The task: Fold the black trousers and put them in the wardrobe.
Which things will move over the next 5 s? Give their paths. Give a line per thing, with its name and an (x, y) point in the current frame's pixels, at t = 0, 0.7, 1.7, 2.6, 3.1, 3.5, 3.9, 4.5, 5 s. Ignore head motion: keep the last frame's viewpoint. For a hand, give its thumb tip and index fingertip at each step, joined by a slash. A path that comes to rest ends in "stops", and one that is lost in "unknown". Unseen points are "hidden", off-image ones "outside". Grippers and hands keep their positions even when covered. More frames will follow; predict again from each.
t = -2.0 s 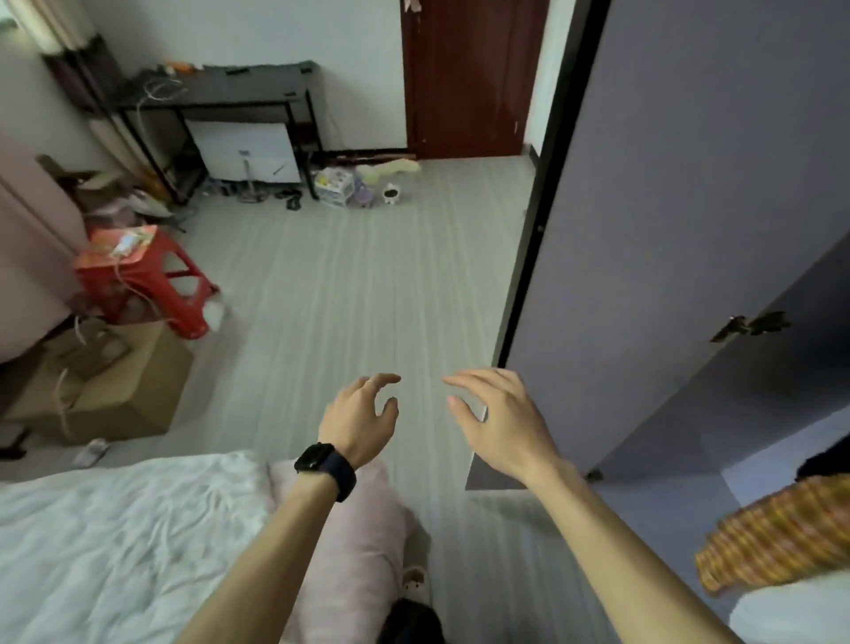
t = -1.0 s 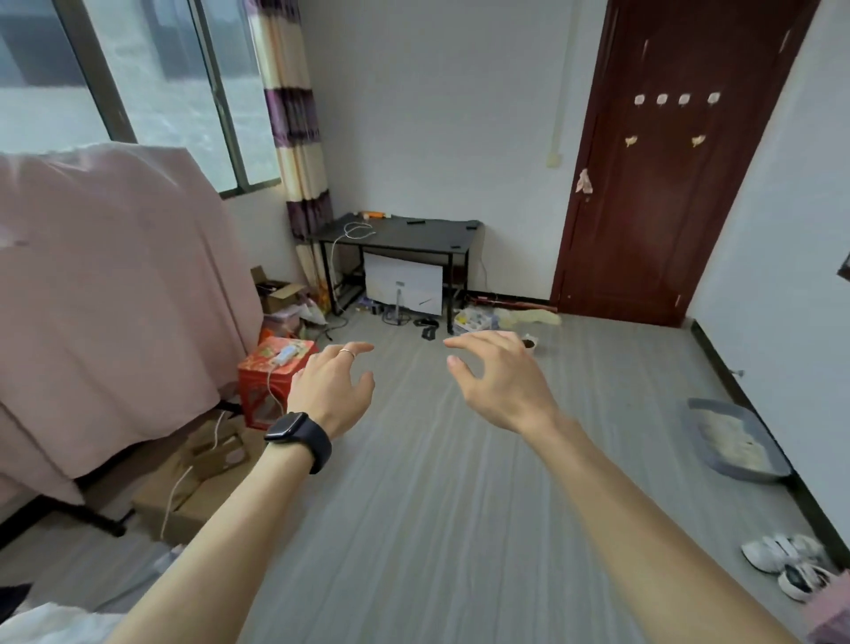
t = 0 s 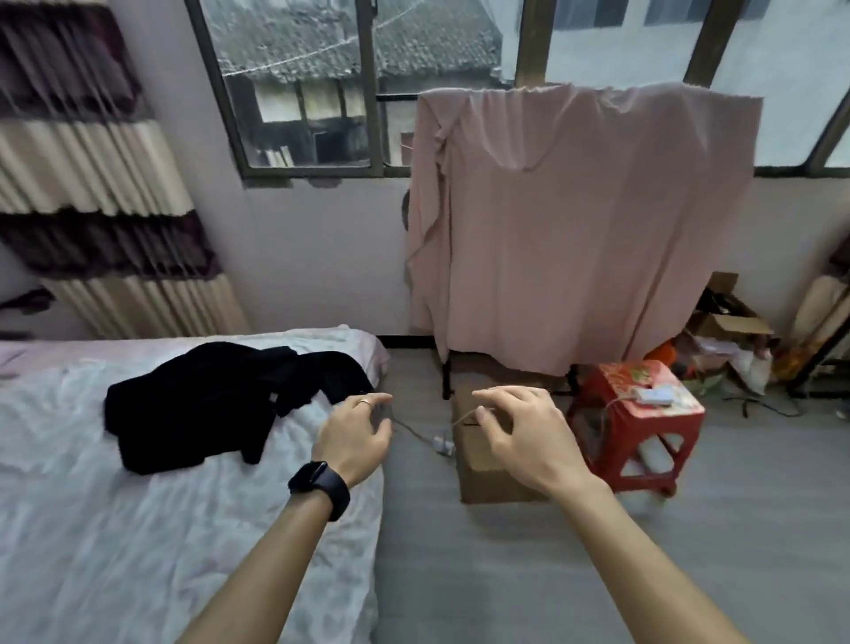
black trousers with white tag: (252, 405) (252, 405) (209, 373) (164, 451) (188, 507) (216, 459) (218, 430) (188, 465) (146, 450)
left hand: (386, 420)/(389, 398) (225, 376)/(224, 367) (197, 395)/(163, 429) (131, 597)/(142, 602) (203, 560)/(192, 563) (176, 453)/(162, 468) (186, 399)/(186, 420) (135, 458)/(126, 466) (23, 488)/(33, 502)
right hand: (481, 410)/(474, 394) (305, 331)/(297, 325) (238, 410)/(222, 418) (190, 476)/(181, 479) (235, 504)/(234, 508) (200, 412)/(217, 399) (203, 416)/(194, 416) (195, 433)/(161, 415) (91, 397)/(95, 397)

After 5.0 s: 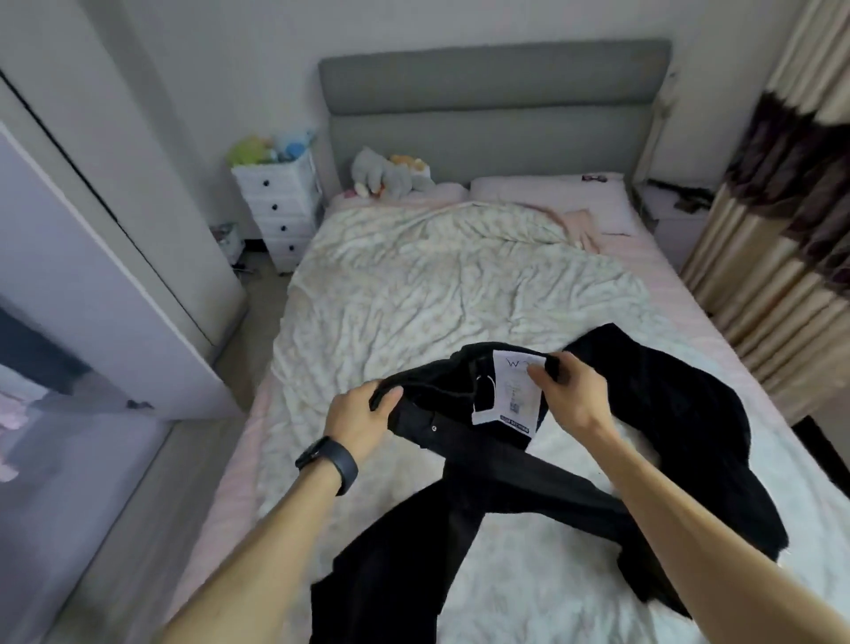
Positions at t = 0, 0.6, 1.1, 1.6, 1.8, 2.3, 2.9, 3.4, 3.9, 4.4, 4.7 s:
black trousers with white tag: (458, 485) hidden hidden hidden hidden hidden outside (355, 465) (400, 388) (403, 443) (386, 478)

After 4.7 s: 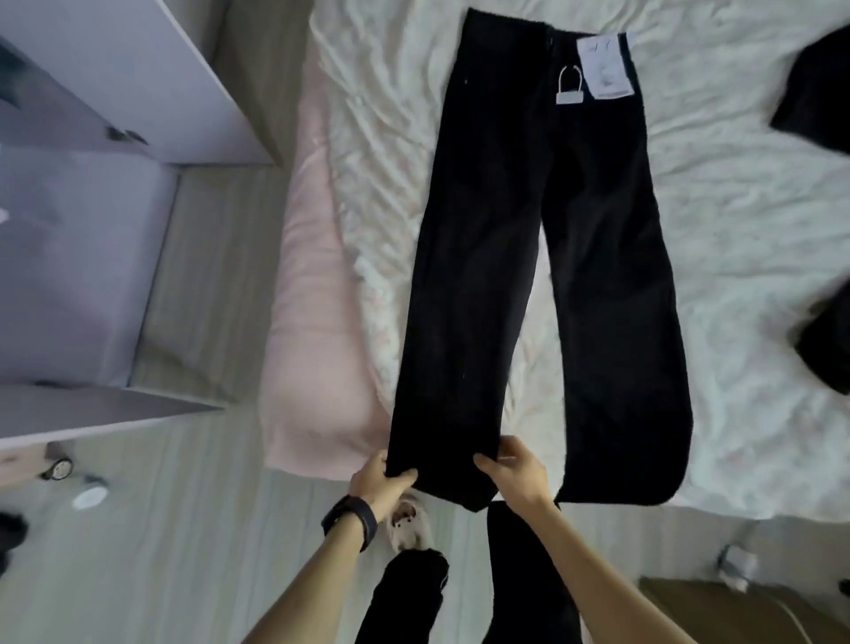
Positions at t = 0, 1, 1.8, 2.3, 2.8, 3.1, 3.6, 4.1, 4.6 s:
black trousers with white tag: (538, 246) (534, 291) (576, 273) (578, 298) (577, 318) (577, 314) (497, 303) (470, 310) (475, 300)
left hand: (418, 469)/(405, 458) (443, 583)/(428, 554) (687, 511)/(638, 495) (654, 519)/(625, 502) (624, 603)/(604, 587) (596, 635)/(596, 623) (415, 573)/(412, 557) (385, 510)/(383, 519) (385, 428)/(384, 421)
right hand: (475, 456)/(484, 446) (551, 592)/(551, 592) (678, 463)/(679, 476) (684, 463)/(684, 476) (673, 426)/(673, 427) (650, 411)/(673, 398) (499, 385)/(507, 385) (417, 369)/(424, 361) (421, 408)/(434, 380)

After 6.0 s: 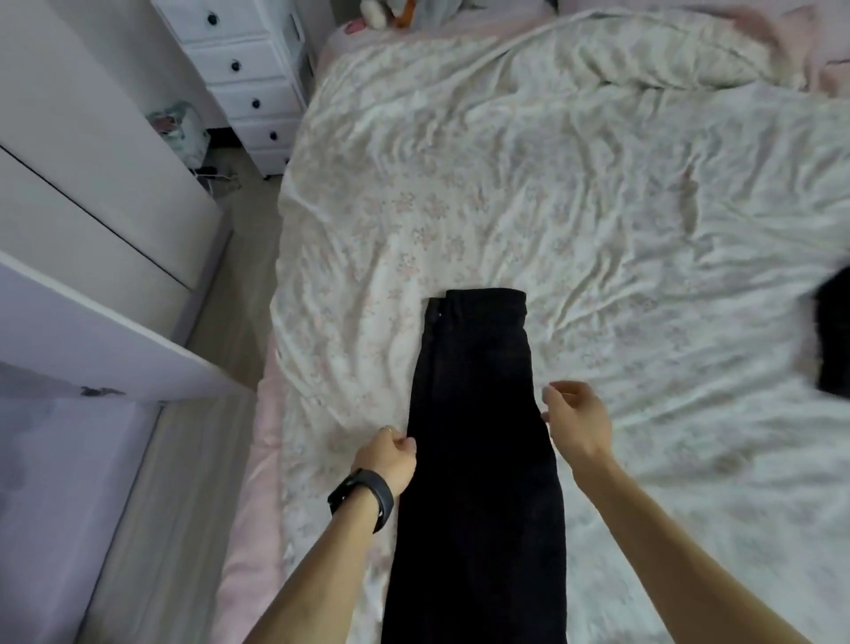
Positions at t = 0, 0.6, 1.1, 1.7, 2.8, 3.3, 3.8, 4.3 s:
black trousers with white tag: (481, 491) (478, 448) (488, 539) (485, 587) (486, 617) outside outside outside
left hand: (408, 436)/(405, 448) (430, 323)/(424, 328) (489, 450)/(479, 404) (489, 498)/(486, 453) (428, 620)/(401, 610) outside outside outside
right hand: (545, 388)/(546, 388) (499, 334)/(513, 330) (573, 529)/(560, 552) (542, 503)/(551, 553) outside outside outside outside

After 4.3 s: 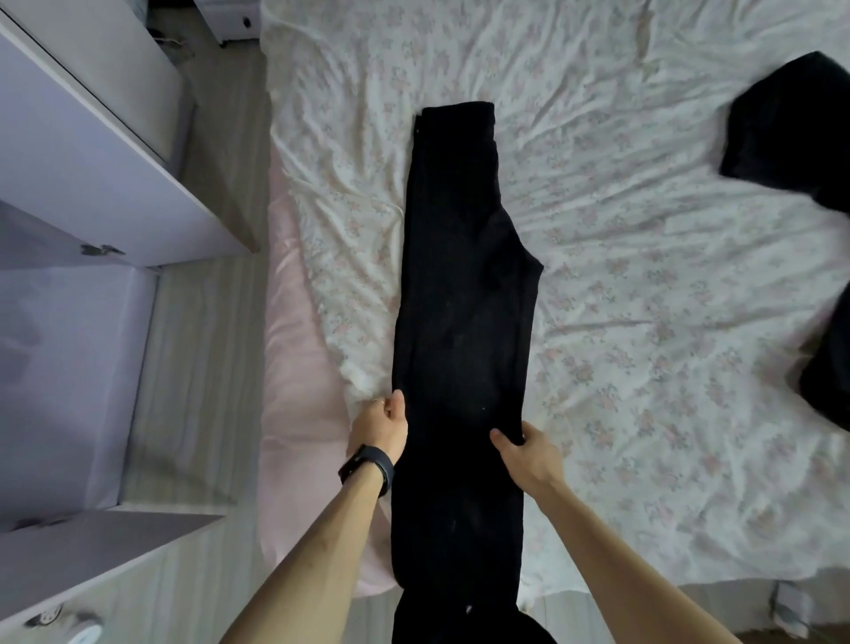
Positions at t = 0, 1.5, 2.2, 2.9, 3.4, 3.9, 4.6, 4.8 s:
black trousers with white tag: (462, 359) (452, 564) outside outside outside (496, 594) (456, 261) (449, 253)
left hand: (395, 393)/(395, 425) outside outside outside outside (383, 602)/(370, 552) (400, 142)/(399, 152) (403, 147)/(396, 157)
right hand: (496, 428)/(499, 428) outside outside outside outside (646, 550)/(617, 521) (524, 139)/(518, 134) (505, 142)/(498, 139)

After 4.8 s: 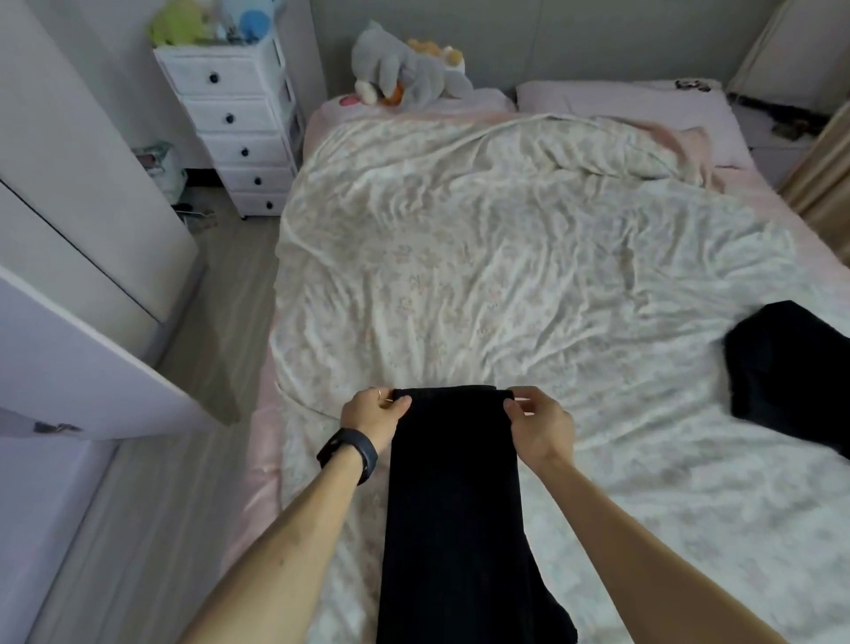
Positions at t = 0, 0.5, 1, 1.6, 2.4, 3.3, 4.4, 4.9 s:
black trousers with white tag: (454, 524) (455, 511) (456, 519) (463, 602) (467, 620) outside outside outside
left hand: (405, 395)/(397, 398) (407, 395)/(397, 391) (449, 479)/(441, 433) outside/(427, 639) outside outside (464, 618)/(469, 563) (493, 575)/(453, 535)
right hand: (513, 398)/(506, 393) (507, 396)/(503, 390) (473, 470)/(484, 435) outside outside outside (481, 639)/(499, 587) outside

